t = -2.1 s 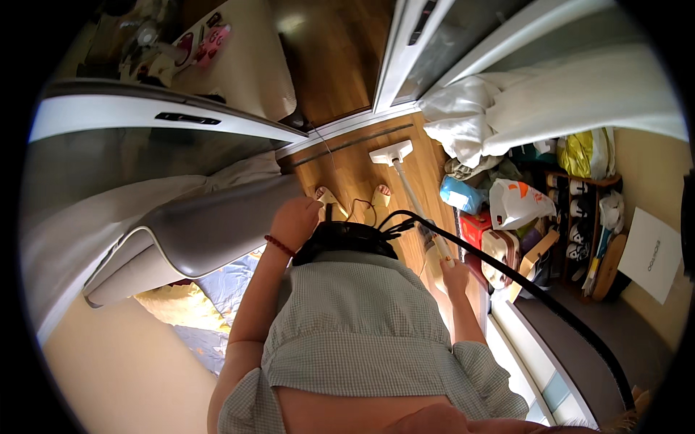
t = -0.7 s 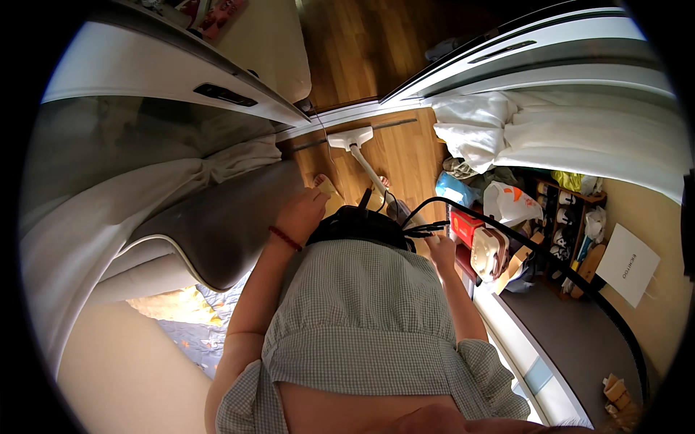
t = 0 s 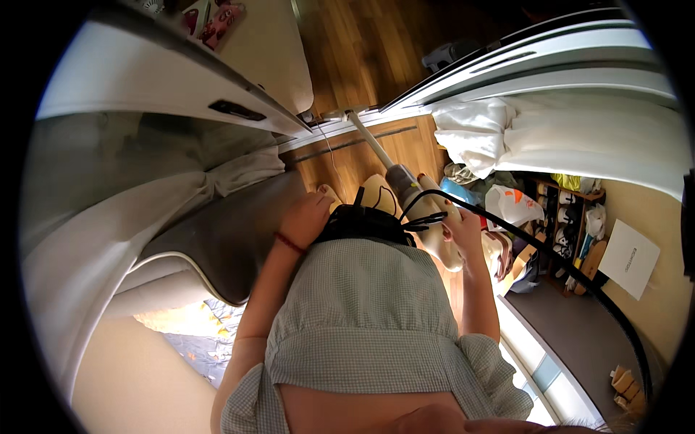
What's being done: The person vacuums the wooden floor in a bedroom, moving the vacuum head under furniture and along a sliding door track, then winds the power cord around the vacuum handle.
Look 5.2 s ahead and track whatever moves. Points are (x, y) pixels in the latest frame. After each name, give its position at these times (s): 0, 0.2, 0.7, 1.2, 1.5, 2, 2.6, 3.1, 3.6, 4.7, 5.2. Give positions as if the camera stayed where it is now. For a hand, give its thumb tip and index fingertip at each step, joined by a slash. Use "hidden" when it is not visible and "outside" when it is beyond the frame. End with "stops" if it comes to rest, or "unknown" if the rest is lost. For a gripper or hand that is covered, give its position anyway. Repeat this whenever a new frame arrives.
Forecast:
white stick vacuum cleaner: (399, 178) (388, 137) (358, 29) outside outside outside outside outside outside outside outside
white-framed sliding glass door: (543, 63) (543, 63) (543, 63) (543, 63) (543, 63) (543, 63) (543, 63) (588, 150) (576, 131) (548, 107) (521, 77)
left hand: (327, 208)/(331, 204) (329, 194)/(332, 189) (326, 119)/(328, 107) (266, 31)/(266, 25) (268, 19)/(265, 15) outside (460, 3)/(453, 6) (472, 88)/(471, 103) (456, 92)/(447, 105) (421, 118)/(421, 120) (417, 136)/(421, 149)
right hand: (442, 214)/(441, 217) (423, 163)/(421, 167) (368, 9)/(365, 15) outside outside outside outside outside outside outside outside

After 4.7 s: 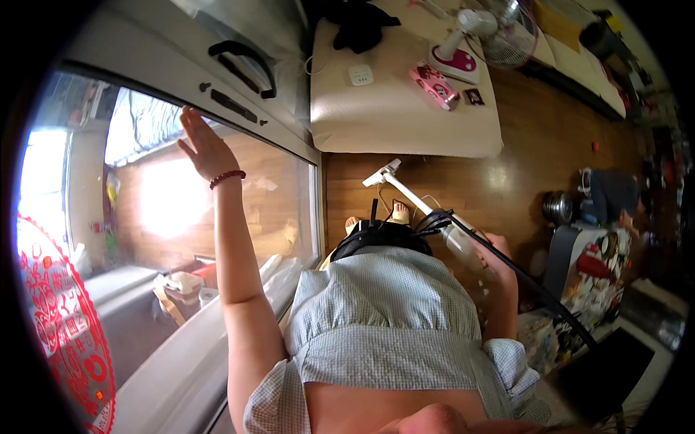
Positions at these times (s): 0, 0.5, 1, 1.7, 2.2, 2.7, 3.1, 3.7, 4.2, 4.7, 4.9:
white stick vacuum cleaner: (440, 222) (470, 263) (530, 255) (577, 208) (595, 149) (576, 80) (550, 54) (519, 28) (504, 23) (485, 20) (482, 16)
white-framed sliding glass door: (163, 222) (186, 206) (269, 169) stops
left hand: (213, 139)/(193, 113) (196, 122)/(179, 106) (277, 126)/(260, 113) (432, 120)/(424, 120) (465, 108)/(462, 109) (501, 177)/(497, 180) (515, 143)/(509, 143) (571, 137)/(567, 140) (566, 134)/(563, 138) (517, 104)/(514, 108) (494, 63)/(491, 67)
right hand: (471, 240)/(471, 237) (500, 293)/(496, 290) (535, 281)/(531, 279) (585, 231)/(579, 233) (611, 164)/(605, 170) (593, 90)/(590, 93) (565, 48)/(563, 56) (526, 20)/(522, 20) (504, 16)/(500, 14) (481, 4)/(478, 4) (478, 4)/(476, 3)

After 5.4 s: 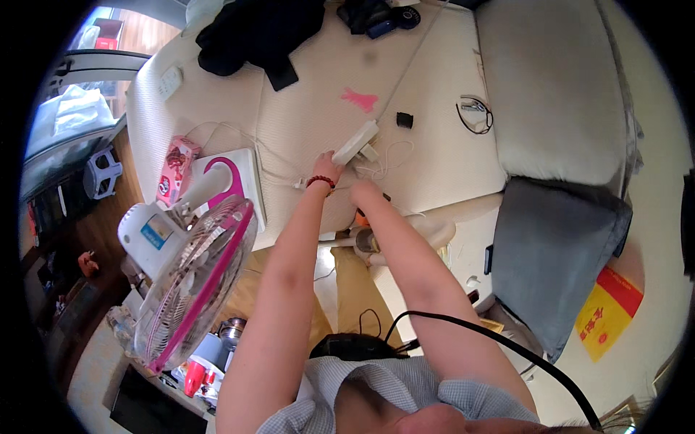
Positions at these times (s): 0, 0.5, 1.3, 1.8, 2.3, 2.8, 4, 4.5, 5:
grey vacuum power cord: (345, 188) (354, 175) (368, 171) (333, 256) (234, 315) (215, 335) (304, 423) (275, 407) (269, 384)
white power strip: (356, 142) (362, 139) (313, 112) stops
left hand: (343, 162)/(334, 154) (366, 143)/(346, 157) (362, 185)/(364, 168) (327, 288)/(324, 286) (227, 323)/(230, 321) (241, 348)/(242, 344) outside (267, 425)/(264, 413) (273, 410)/(278, 403)
right hand: (354, 192)/(357, 188) (346, 172)/(348, 172) (367, 174)/(374, 182) (347, 237)/(344, 227) (318, 295)/(311, 283) (288, 294)/(285, 285) (329, 359)/(328, 348) (292, 400)/(289, 391) (294, 359)/(292, 353)

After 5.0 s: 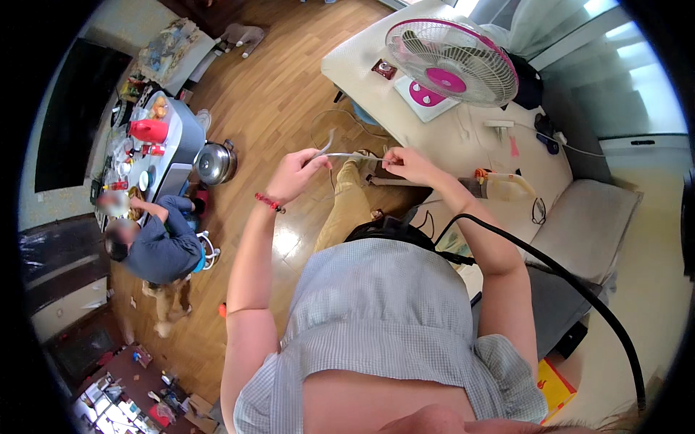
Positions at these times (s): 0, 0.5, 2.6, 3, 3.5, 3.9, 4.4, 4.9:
grey vacuum power cord: (339, 154) (299, 128) (412, 140) (382, 170) (324, 229) (344, 232) (323, 201) (302, 159)
left hand: (326, 160)/(326, 168) (226, 118)/(231, 121) (394, 133)/(387, 138) (375, 161)/(379, 162) (306, 154)/(310, 157) (288, 159)/(291, 161) (323, 202)/(354, 208) (297, 153)/(301, 150)
right hand: (386, 169)/(387, 166) (408, 191)/(410, 190) (393, 211)/(397, 211) (376, 178)/(387, 169) (336, 238)/(341, 233) (338, 244)/(342, 242) (328, 204)/(337, 201) (299, 164)/(304, 161)

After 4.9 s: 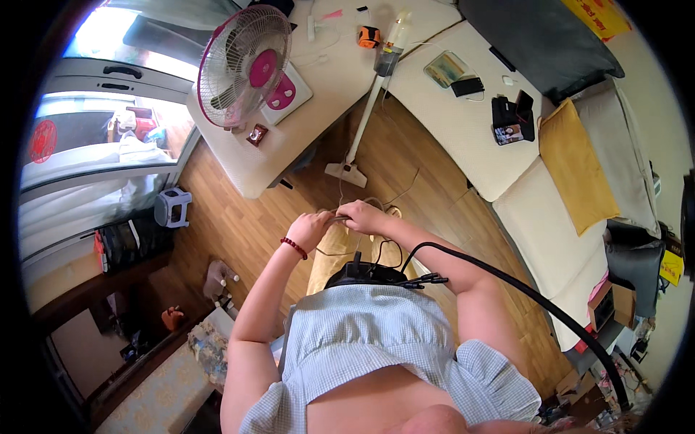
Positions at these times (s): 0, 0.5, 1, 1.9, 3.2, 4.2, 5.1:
grey vacuum power cord: (340, 218) (211, 217) (207, 258) (193, 224) (203, 191) (258, 182) (253, 165)
left hand: (333, 223)/(330, 219) (186, 237)/(185, 237) (191, 265)/(191, 262) (190, 218)/(197, 219) (128, 177)/(147, 165) (230, 161)/(240, 155) (230, 167)/(224, 175)
right hand: (344, 222)/(342, 217) (372, 209)/(373, 187) (295, 221)/(280, 201) (210, 214)/(186, 185) (259, 214)/(256, 157) (327, 213)/(313, 206) (488, 188)/(491, 191)

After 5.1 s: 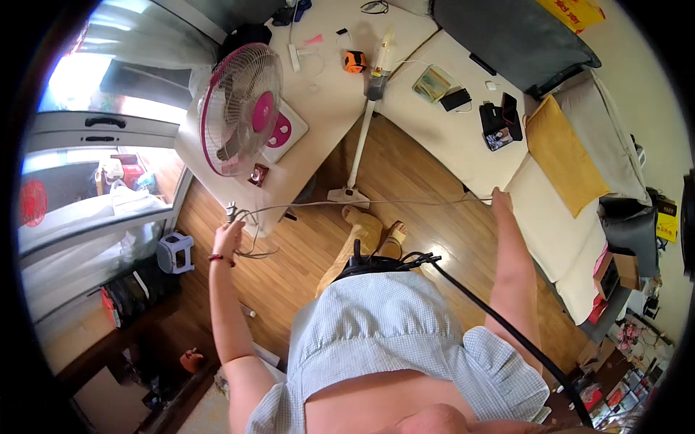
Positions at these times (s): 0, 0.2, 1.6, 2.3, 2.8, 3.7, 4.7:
white stick vacuum cleaner: (376, 87) (376, 87) (376, 87) (372, 92) (377, 102) (361, 216) (246, 300)
grey vacuum power cord: (266, 214) (273, 187) (378, 115) (375, 140) (381, 161) (384, 308) (276, 352)
left hand: (244, 220)/(239, 229) (271, 193)/(270, 202) (369, 121)/(371, 129) (392, 154)/(380, 159) (395, 165)/(388, 170) (392, 290)/(391, 294) (266, 341)/(272, 342)
right hand: (486, 193)/(489, 195) (461, 186)/(462, 182) (393, 134)/(383, 132) (389, 64)/(383, 61) (403, 70)/(402, 68) (344, 201)/(347, 196) (205, 306)/(207, 304)

